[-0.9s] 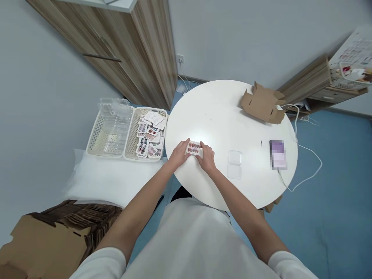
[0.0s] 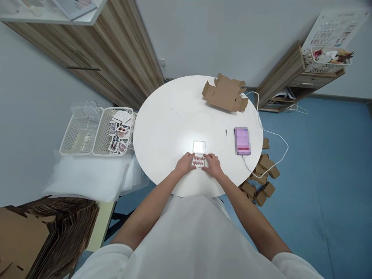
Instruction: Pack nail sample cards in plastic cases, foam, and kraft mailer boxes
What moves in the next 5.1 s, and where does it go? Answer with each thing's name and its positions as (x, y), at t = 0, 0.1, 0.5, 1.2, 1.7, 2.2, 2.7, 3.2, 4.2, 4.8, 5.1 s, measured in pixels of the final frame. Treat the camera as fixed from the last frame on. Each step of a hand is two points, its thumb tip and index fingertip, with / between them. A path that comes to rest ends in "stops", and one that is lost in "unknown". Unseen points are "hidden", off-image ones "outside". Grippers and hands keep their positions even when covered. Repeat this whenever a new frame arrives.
nail sample card: (199, 161) (198, 160) (199, 160) (199, 159) (195, 162) (185, 171) (173, 177) (172, 178) (171, 170) (142, 145) (140, 137)
clear hinged plastic case: (199, 154) (199, 154) (199, 154) (199, 153) (195, 157) (187, 165) (174, 176) (173, 177) (171, 170) (142, 145) (140, 137)
left hand: (195, 168)/(195, 155) (195, 168)/(195, 155) (195, 167)/(195, 154) (192, 165)/(192, 157) (188, 166)/(188, 159) (178, 172)/(180, 165) (165, 176)/(170, 170) (166, 182)/(168, 171) (165, 177)/(164, 169) (141, 152)/(139, 146) (141, 147)/(137, 139)
right hand: (202, 168)/(203, 155) (203, 167)/(203, 155) (203, 167)/(203, 155) (205, 163)/(206, 154) (202, 165)/(202, 158) (196, 161)/(193, 159) (183, 174)/(182, 170) (181, 181)/(185, 172) (176, 172)/(180, 168) (148, 150)/(152, 145) (146, 143)/(150, 137)

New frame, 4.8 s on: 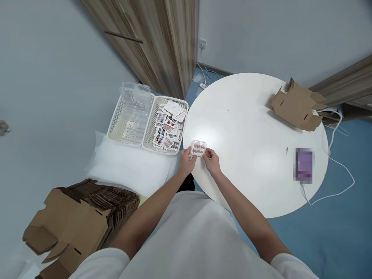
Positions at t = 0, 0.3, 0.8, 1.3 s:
nail sample card: (198, 149) (195, 138) stops
clear hinged plastic case: (198, 148) (195, 137) stops
left hand: (196, 155)/(192, 147) (194, 149)/(189, 139) (195, 150)/(190, 138) (196, 159)/(191, 146)
right hand: (204, 155)/(205, 148) (200, 146)/(202, 139) (200, 145)/(201, 138) (206, 159)/(208, 151)

